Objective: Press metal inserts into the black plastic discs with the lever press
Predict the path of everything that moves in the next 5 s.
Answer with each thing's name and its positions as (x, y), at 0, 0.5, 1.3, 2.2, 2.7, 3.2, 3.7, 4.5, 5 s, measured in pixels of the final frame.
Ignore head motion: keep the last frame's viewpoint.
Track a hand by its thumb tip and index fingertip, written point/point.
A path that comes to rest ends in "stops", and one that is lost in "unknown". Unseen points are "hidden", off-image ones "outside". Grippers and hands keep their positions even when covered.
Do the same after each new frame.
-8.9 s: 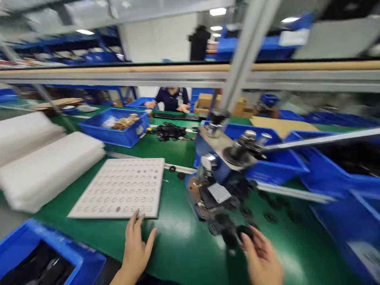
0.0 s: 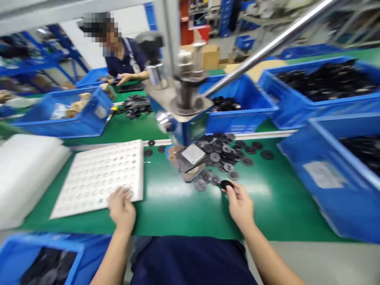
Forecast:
black plastic disc: (226, 185) (225, 185) (201, 199) (165, 189) (170, 189) (162, 188) (176, 195) (180, 202) (181, 206)
cylindrical metal insert: hidden (122, 194) (190, 211) (164, 188) (169, 189) (162, 188) (175, 195) (180, 203) hidden
small black plastic disc: hidden hidden hidden hidden hidden hidden (228, 173) (200, 200) (182, 206)
left hand: (124, 195)/(126, 197) (124, 193)/(126, 193) (196, 222)/(192, 211) (170, 193)/(168, 191) (172, 195)/(171, 191) (165, 192)/(162, 189) (181, 200)/(178, 196) (181, 203)/(183, 201) (182, 206)/(186, 203)
right hand: (223, 185)/(219, 182) (225, 187)/(226, 183) (200, 201)/(200, 197) (189, 192)/(201, 165) (183, 182)/(199, 163) (213, 176)/(216, 164) (225, 177)/(230, 171) (196, 203)/(200, 195) (178, 211)/(180, 200)

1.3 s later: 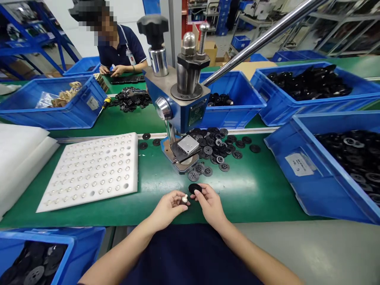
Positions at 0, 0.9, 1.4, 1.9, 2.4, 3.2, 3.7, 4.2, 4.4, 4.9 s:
black plastic disc: (195, 188) (161, 180) (165, 180) (158, 179) (171, 185) (174, 191) (176, 195) stops
cylindrical metal insert: (185, 199) (160, 179) (165, 180) (157, 179) (170, 185) (174, 192) hidden hidden hidden hidden
small black plastic disc: hidden hidden hidden hidden (221, 165) (194, 190) (176, 195) stops
left hand: (190, 208)/(186, 199) (166, 183)/(164, 182) (167, 185)/(166, 182) (161, 182)/(158, 179) (176, 189)/(173, 186) (176, 192)/(178, 190) (177, 195)/(181, 192) stops
right hand: (194, 189)/(194, 186) (183, 183)/(196, 157) (178, 174)/(193, 155) (207, 167)/(210, 157) (218, 168)/(222, 164) (190, 193)/(194, 185) (173, 199)/(175, 189) stops

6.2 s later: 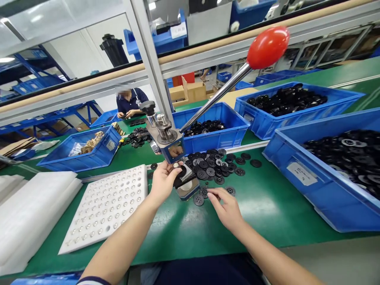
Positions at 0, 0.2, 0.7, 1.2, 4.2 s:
press lever with red knob: (223, 91) (223, 91) (223, 91) (243, 110) (205, 162)
left hand: (182, 166)/(178, 160) (183, 168)/(181, 162) (183, 169)/(184, 166) (183, 169)/(186, 167) (178, 171)/(175, 168)
right hand: (209, 196)/(205, 196) (189, 180)/(190, 167) (205, 155)/(203, 148) (310, 51)/(264, 66) (243, 180)/(233, 176)

